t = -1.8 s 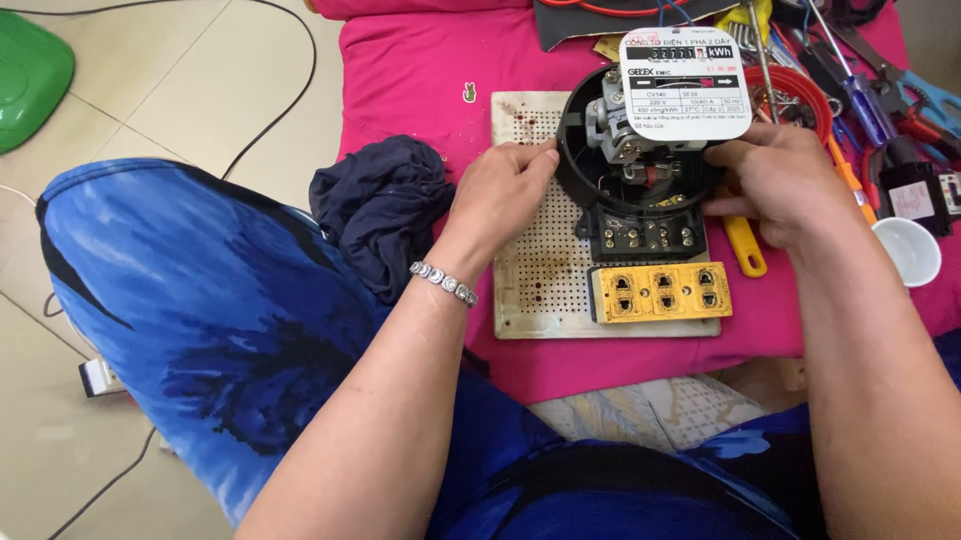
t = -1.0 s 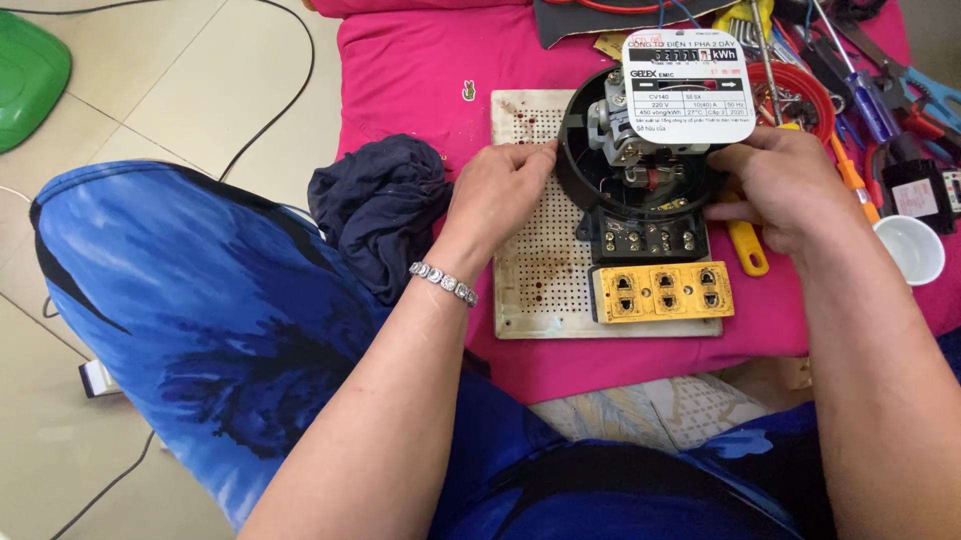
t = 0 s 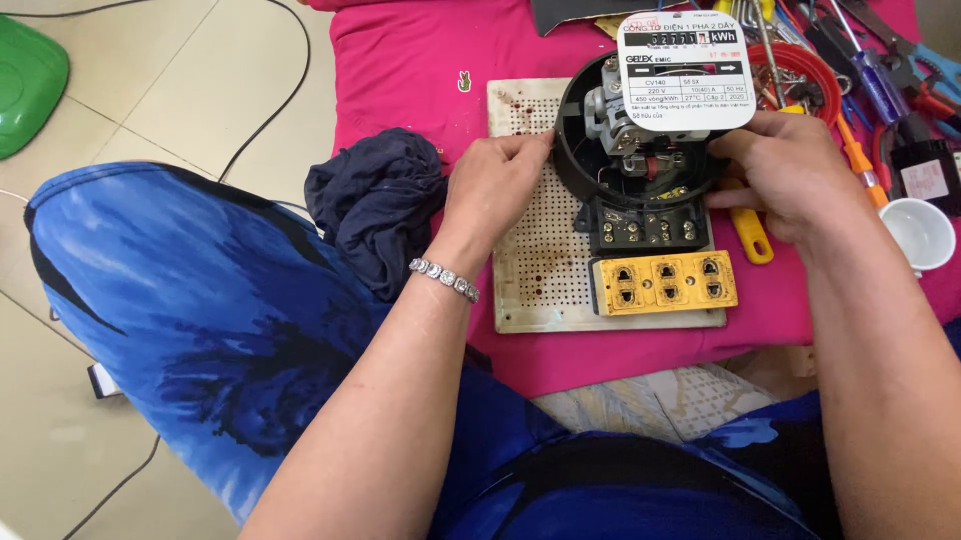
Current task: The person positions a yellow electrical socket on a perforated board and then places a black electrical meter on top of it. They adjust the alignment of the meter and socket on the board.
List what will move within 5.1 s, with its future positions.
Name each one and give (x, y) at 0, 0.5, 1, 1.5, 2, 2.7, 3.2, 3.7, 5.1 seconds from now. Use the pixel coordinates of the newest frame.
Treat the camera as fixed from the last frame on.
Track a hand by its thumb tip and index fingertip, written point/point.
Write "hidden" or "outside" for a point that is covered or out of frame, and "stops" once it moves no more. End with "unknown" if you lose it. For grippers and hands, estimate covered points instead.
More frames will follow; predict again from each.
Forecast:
left hand: (542, 139)/(542, 153) (540, 139)/(541, 162) (538, 190)/(536, 188) (576, 234)/(572, 216) (580, 248)/(574, 215) (576, 236)/(570, 212) (586, 282)/(570, 232) (619, 309)/(588, 258) (616, 313)/(596, 254)
right hand: (719, 138)/(710, 132) (714, 140)/(706, 132) (750, 164)/(731, 155) (727, 201)/(708, 202) (720, 342)/(726, 226) (699, 317)/(720, 242) (693, 315)/(723, 242) (712, 326)/(722, 247) (707, 321)/(728, 235)

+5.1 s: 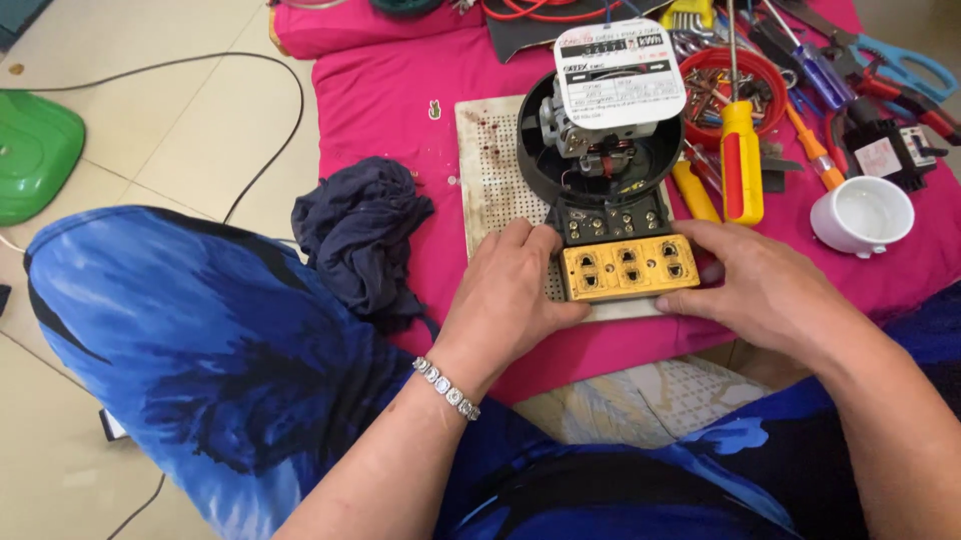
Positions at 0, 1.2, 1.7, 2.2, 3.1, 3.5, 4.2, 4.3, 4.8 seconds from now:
left hand: (577, 307)/(552, 253) (483, 164)/(453, 137) (474, 176)/(455, 138) (475, 179)/(454, 144) (472, 241)/(454, 232) (490, 266)/(455, 234) (498, 276)/(446, 233) (497, 270)/(450, 232) (480, 243)/(445, 232)
right hand: (668, 309)/(681, 228) (668, 162)/(666, 174) (672, 164)/(670, 172) (667, 165)/(660, 171) (655, 155)/(662, 181) (654, 149)/(664, 179) (659, 147)/(667, 158) stops

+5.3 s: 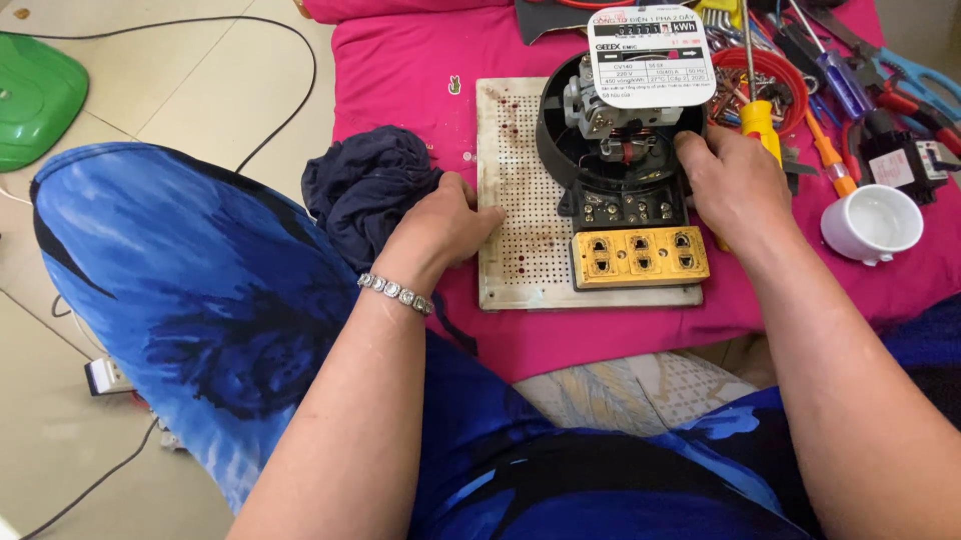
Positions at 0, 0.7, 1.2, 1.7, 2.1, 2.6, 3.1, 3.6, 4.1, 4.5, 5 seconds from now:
black electrical meter with white faceplate: (625, 123) (624, 123) (623, 127) (595, 111) (547, 133) (547, 128) (549, 130) (550, 126) stops
left hand: (496, 215)/(462, 208) (495, 215)/(461, 205) (526, 156)/(517, 123) (503, 152)/(511, 107) (455, 160)/(466, 122) (454, 155)/(463, 119) (460, 124)/(460, 111) (478, 128)/(461, 99) stops
right hand: (689, 136)/(692, 148) (690, 138)/(693, 149) (686, 139)/(681, 166) (661, 138)/(654, 166) (609, 159)/(607, 184) (605, 147)/(604, 167) (720, 156)/(696, 132) (712, 158)/(691, 142) (716, 163)/(687, 143) (681, 157)/(680, 140) (632, 135)/(619, 151)

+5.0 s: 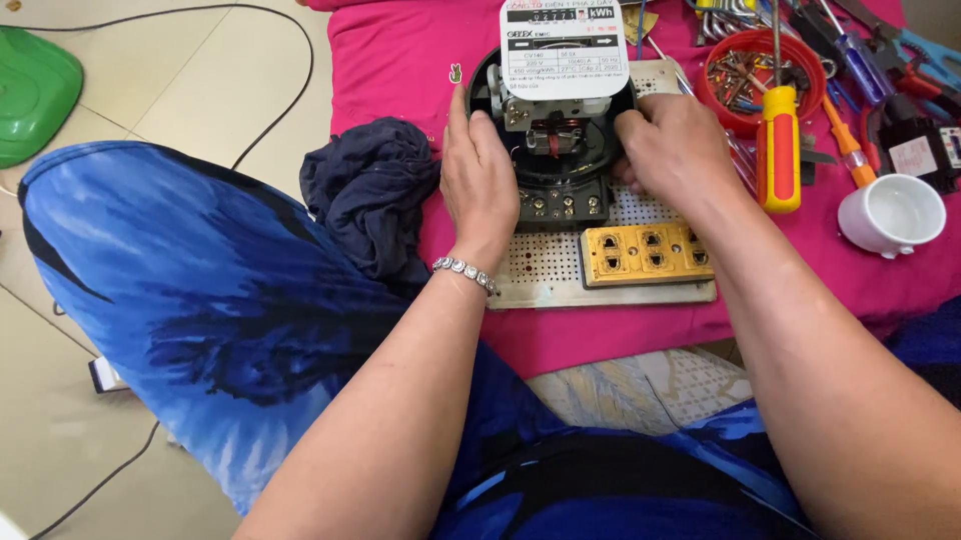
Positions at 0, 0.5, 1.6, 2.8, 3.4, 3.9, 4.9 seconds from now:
black electrical meter with white faceplate: (553, 114) (581, 108) (640, 103) (634, 105) (635, 107) (640, 80) (618, 104)
left hand: (478, 119)/(459, 89) (476, 96)/(496, 89) (481, 105)/(493, 94) (481, 109)/(491, 95) (484, 113)/(491, 98) stops
right hand: (633, 123)/(621, 140) (664, 113)/(648, 133) (721, 108)/(703, 120) (714, 115)/(697, 124) (717, 116)/(701, 124) (723, 95)/(704, 111) (701, 108)/(685, 118)

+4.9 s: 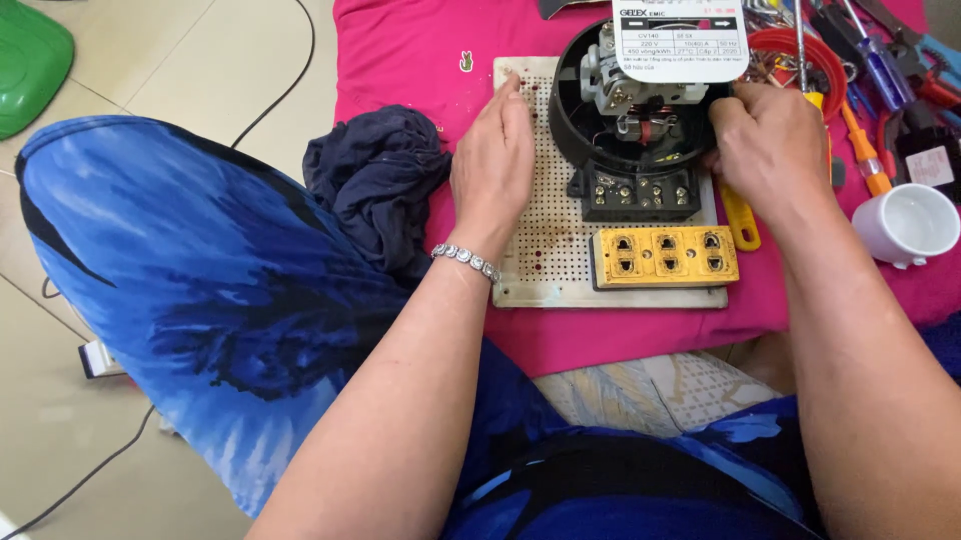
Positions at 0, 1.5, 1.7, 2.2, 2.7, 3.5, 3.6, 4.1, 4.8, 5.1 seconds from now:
left hand: (513, 101)/(515, 85) (576, 118)/(548, 82) (574, 116)/(547, 82) (582, 119)/(546, 82) (584, 120)/(548, 81) (587, 121)/(550, 86) (588, 119)/(549, 85) (537, 99)/(538, 81) (515, 91)/(515, 75) (484, 97)/(490, 88)
right hand: (732, 106)/(711, 115) (726, 102)/(704, 119) (717, 96)/(698, 132) (758, 76)/(726, 123) (719, 105)/(717, 123) (723, 108)/(719, 123) (724, 105)/(718, 121) (716, 105)/(711, 121) (718, 116)/(706, 110) (716, 117)/(701, 117)

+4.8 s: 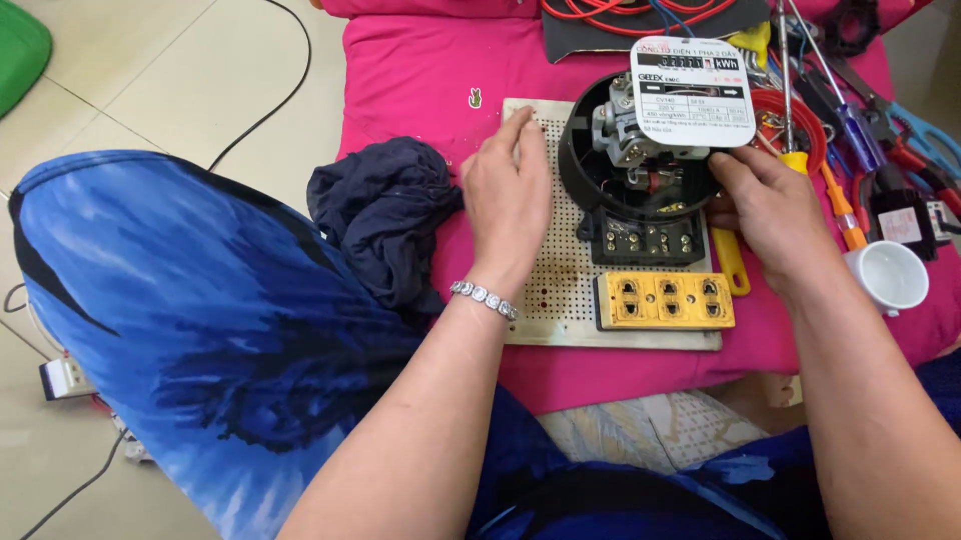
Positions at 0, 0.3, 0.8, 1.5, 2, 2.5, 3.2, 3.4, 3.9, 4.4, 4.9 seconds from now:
left hand: (532, 132)/(529, 113) (499, 133)/(501, 122) (504, 141)/(500, 125) (628, 264)/(585, 120) (614, 256)/(584, 127) (610, 233)/(584, 128) (594, 179)/(586, 110) (593, 176)/(587, 108) (600, 181)/(588, 114) (594, 188)/(582, 121) (590, 191)/(580, 123)
right hand: (720, 164)/(707, 156) (719, 165)/(702, 163) (716, 167)/(707, 153) (699, 156)/(703, 154) (713, 164)/(703, 148) (718, 170)/(705, 151) (716, 157)/(716, 141) (718, 156)/(719, 135) (721, 163)/(715, 136) (721, 175)/(715, 145) (717, 178)/(713, 146)

